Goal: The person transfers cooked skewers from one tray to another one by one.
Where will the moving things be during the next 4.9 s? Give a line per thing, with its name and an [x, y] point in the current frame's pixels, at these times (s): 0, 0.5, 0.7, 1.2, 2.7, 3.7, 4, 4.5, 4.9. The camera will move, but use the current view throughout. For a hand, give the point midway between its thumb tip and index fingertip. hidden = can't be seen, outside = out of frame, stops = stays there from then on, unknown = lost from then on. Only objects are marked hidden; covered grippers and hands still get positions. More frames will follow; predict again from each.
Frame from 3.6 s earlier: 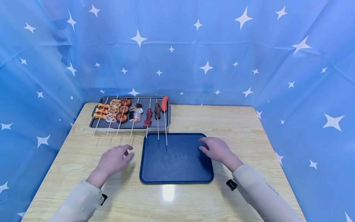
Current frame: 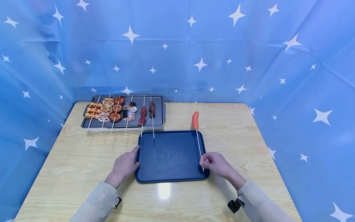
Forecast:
orange sausage skewer: [195, 125] [196, 138] [197, 139] stops
right hand: [206, 165] [209, 180] [210, 182] [209, 187] [208, 160] [173, 138] [166, 134] [158, 131] [156, 132]

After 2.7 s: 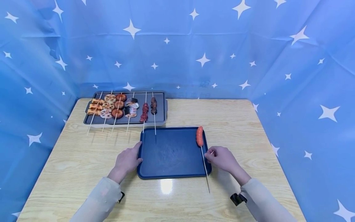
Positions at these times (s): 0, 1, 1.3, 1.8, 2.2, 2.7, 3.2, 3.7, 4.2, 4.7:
dark brown meat skewer: [154, 109] [154, 109] [154, 109] [154, 109] [154, 109] [154, 109] [153, 109] [154, 109] [158, 106] [167, 107]
right hand: [210, 156] [175, 135] [168, 131] [160, 128] [158, 128] [157, 128] [157, 129] [157, 129] [162, 131] [172, 134]

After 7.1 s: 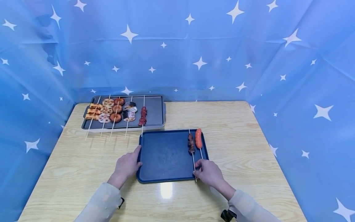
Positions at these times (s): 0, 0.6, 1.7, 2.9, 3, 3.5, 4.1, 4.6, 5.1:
red meat skewer: [143, 117] [143, 117] [143, 117] [143, 117] [143, 117] [143, 116] [144, 116] [149, 116] [157, 118]
right hand: [199, 172] [200, 169] [189, 154] [146, 134] [145, 133] [144, 132] [146, 133] [153, 134] [162, 137]

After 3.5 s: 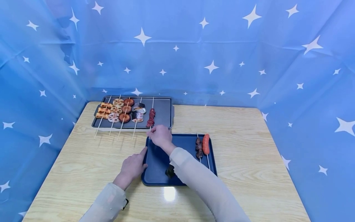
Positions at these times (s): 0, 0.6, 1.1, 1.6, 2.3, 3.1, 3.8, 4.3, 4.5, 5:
red meat skewer: [151, 118] [152, 118] [157, 118] [165, 121] [180, 126] [190, 145] [192, 154] [192, 156] stops
right hand: [152, 134] [153, 135] [160, 136] [169, 140] [184, 146] [196, 165] [198, 173] [198, 176] stops

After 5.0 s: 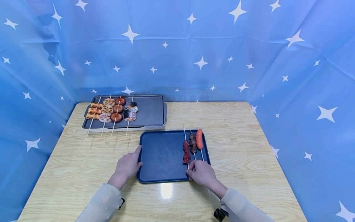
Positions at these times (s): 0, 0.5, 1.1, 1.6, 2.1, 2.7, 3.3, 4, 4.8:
right hand: [193, 173] [193, 174] [194, 173] [194, 173] [194, 172] [188, 159] [160, 147] [139, 138] [130, 132]

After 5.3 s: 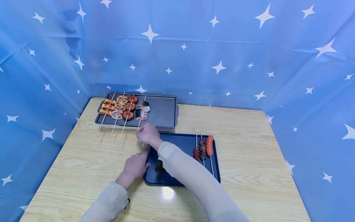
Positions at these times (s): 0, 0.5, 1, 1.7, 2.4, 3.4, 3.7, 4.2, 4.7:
black and silver fish skewer: [142, 112] [143, 112] [149, 113] [156, 113] [167, 115] [186, 126] [190, 133] [187, 145] [187, 148]
right hand: [142, 135] [146, 136] [152, 136] [160, 141] [170, 145] [188, 159] [192, 165] [191, 175] [190, 178]

